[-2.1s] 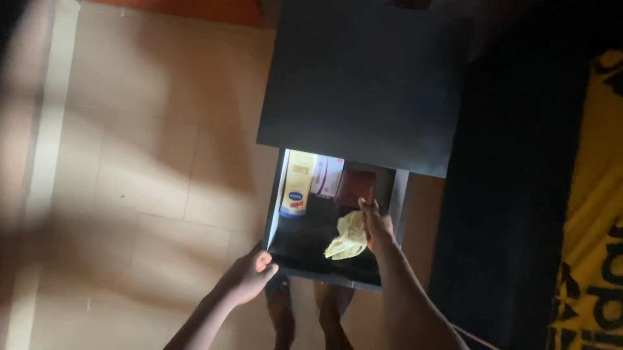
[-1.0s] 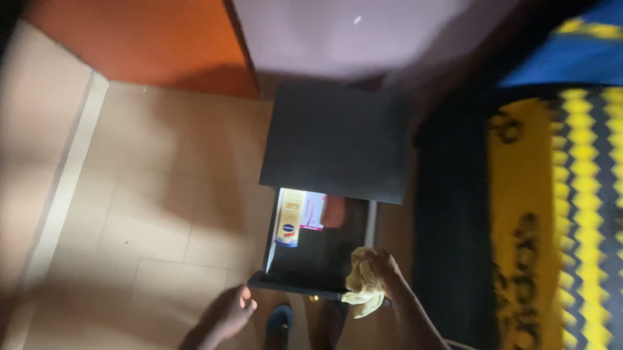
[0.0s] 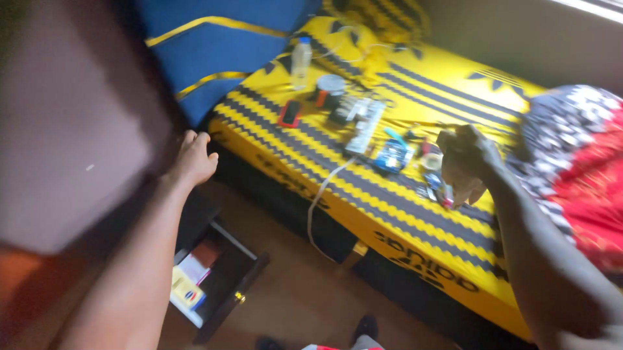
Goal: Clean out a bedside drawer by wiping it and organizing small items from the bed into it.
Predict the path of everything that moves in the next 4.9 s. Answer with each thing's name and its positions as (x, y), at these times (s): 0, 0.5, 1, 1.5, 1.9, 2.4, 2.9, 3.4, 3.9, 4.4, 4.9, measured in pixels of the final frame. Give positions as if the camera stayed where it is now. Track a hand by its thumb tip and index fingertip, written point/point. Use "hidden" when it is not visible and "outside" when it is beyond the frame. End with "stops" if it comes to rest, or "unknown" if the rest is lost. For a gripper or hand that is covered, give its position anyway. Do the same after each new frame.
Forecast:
pale yellow cloth: (461, 173) (561, 198) (516, 206) (449, 212) (452, 205) (489, 165) (427, 157) (450, 207) (450, 205) (432, 205) (417, 170)
clear toothbrush case: hidden (450, 175) (450, 175) (451, 168) (453, 158) (444, 137) (415, 134) (422, 128) (412, 130) (378, 132) (392, 131)
left hand: (215, 156)/(207, 141) (334, 130)/(331, 99) (382, 157)/(377, 136) (377, 174)/(369, 167) (402, 167)/(393, 167) (441, 133)/(440, 143) (405, 131)/(420, 137) (414, 128)/(424, 128) (398, 125)/(417, 134) (372, 125)/(381, 131) (384, 129)/(393, 125)
right hand: (443, 155)/(443, 148) (554, 171)/(559, 161) (501, 188)/(495, 181) (439, 190)/(447, 191) (447, 182)/(441, 186) (481, 139)/(480, 126) (423, 164)/(419, 148) (443, 172)/(439, 156) (447, 185)/(435, 171) (428, 184)/(414, 173) (430, 175)/(416, 165)

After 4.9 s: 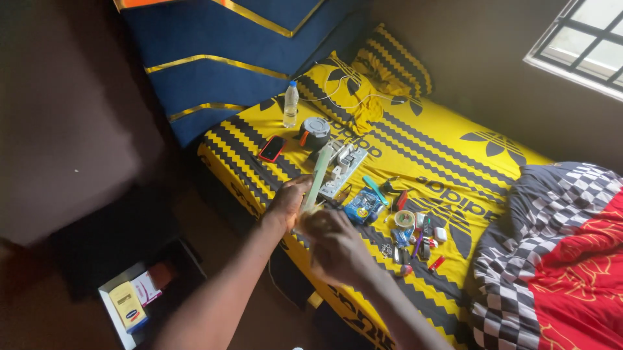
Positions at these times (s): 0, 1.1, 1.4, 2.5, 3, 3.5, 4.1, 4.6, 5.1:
pale yellow cloth: (310, 228) (410, 264) (413, 250) (230, 295) (179, 269) (149, 271) (196, 302) (191, 319) (203, 257)
clear toothbrush case: (316, 183) (363, 229) (368, 230) (220, 215) (154, 245) (134, 277) (192, 284) (181, 269) (181, 269)
left hand: (313, 180)/(324, 178) (380, 215)/(386, 221) (385, 217)/(389, 228) (199, 217)/(213, 213) (119, 237)/(130, 233) (110, 264)/(118, 264) (124, 338)/(126, 338) outside (63, 337)/(52, 339)
right hand: (324, 236)/(307, 223) (420, 223)/(413, 215) (423, 216)/(422, 203) (208, 260)/(197, 248) (146, 227)/(157, 235) (128, 243)/(128, 250) (187, 279)/(196, 277) (187, 292)/(188, 298) (172, 260)/(176, 261)

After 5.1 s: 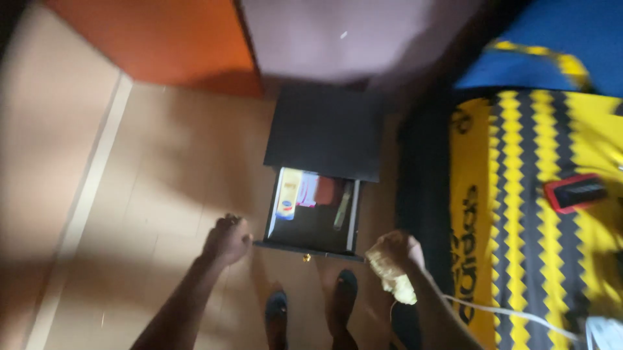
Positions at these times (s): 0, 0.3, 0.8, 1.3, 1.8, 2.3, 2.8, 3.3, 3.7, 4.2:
pale yellow cloth: (391, 270) (471, 288) outside outside outside outside outside outside outside outside
left hand: (249, 236)/(242, 227) (252, 188)/(244, 160) (393, 212)/(408, 167) outside/(596, 318) outside outside outside outside outside outside
right hand: (362, 241)/(362, 241) (434, 248)/(438, 243) outside outside outside outside outside outside outside outside

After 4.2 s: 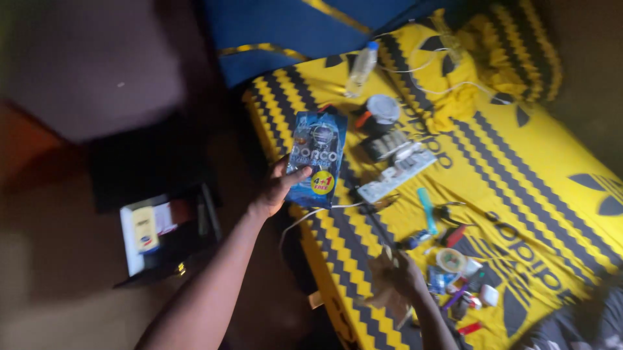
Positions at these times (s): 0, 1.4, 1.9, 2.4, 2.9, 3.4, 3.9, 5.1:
pale yellow cloth: (387, 285) (239, 248) (291, 255) outside outside outside (445, 266) (375, 218)
blue Dorco razor pack: (315, 158) (175, 248) stops
blue-capped roll-on deodorant: (417, 239) (417, 239) (417, 239) (417, 239) (417, 239) (419, 241) (434, 274) (400, 165)
left hand: (305, 172)/(309, 160) (146, 253)/(143, 244) (168, 222)/(165, 211) (302, 231)/(303, 215) (382, 249)/(386, 240) (411, 249)/(422, 230) (439, 269)/(440, 256) (392, 173)/(411, 180)
right hand: (383, 275)/(388, 257) (232, 231)/(230, 220) (290, 245)/(292, 227) (439, 335)/(447, 306) outside/(468, 339) (479, 343)/(473, 319) (453, 258)/(456, 242) (405, 207)/(426, 186)

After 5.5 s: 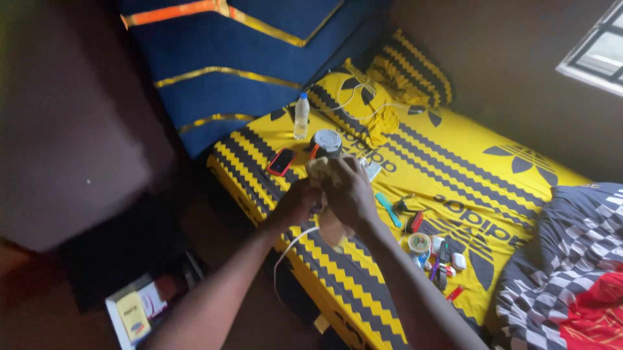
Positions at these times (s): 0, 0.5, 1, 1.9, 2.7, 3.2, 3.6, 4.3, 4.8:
pale yellow cloth: (328, 202) (328, 229) (273, 230) (196, 310) (225, 291) (317, 281) (392, 287) (430, 257) (396, 227)
blue-capped roll-on deodorant: (309, 184) (267, 195) (115, 246) (131, 349) (142, 341) stops
dark sunglasses: (350, 217) (350, 217) (350, 217) (350, 217) (350, 217) (350, 217) (350, 217) (355, 209) (365, 225)
left hand: (324, 200)/(329, 198) (265, 187)/(265, 188) (125, 241)/(101, 238) (127, 349)/(128, 345) (112, 337)/(110, 334) (179, 276)/(176, 271) (258, 243)/(256, 236) (349, 217)/(346, 212) (364, 232)/(366, 233)
right hand: (327, 179)/(330, 162) (318, 203)/(316, 187) (254, 209)/(256, 198) (184, 295)/(190, 289) (218, 275)/(224, 269) (309, 256)/(315, 251) (387, 267)/(391, 258) (426, 245)/(427, 234) (398, 234)/(396, 217)

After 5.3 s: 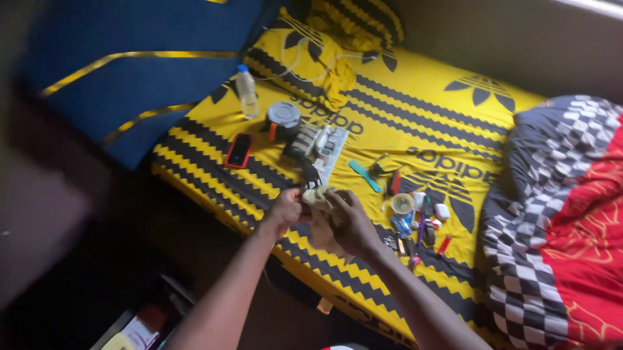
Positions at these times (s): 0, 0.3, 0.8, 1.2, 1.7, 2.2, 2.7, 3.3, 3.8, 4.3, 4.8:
pale yellow cloth: (324, 222) (293, 214) (294, 264) (284, 269) (239, 332) (206, 319) (198, 296) (282, 260) (358, 199) (456, 240) (468, 267)
dark sunglasses: (311, 185) (265, 214) (220, 210) (241, 227) outside outside outside hidden hidden hidden hidden
left hand: (309, 209)/(316, 197) (265, 227)/(275, 222) (228, 214)/(236, 200) (254, 234)/(242, 229) outside/(189, 348) outside outside (145, 325)/(134, 327) (171, 245)/(150, 226) (226, 181)/(220, 156) (291, 199)/(288, 185)
right hand: (328, 216)/(322, 199) (300, 206)/(296, 180) (281, 242)/(275, 222) (264, 248)/(252, 235) (227, 329)/(210, 324) (192, 317)/(188, 298) (194, 285)/(189, 277) (268, 262)/(259, 247) (352, 218)/(341, 199) (461, 222)/(451, 206) (458, 238)/(461, 233)

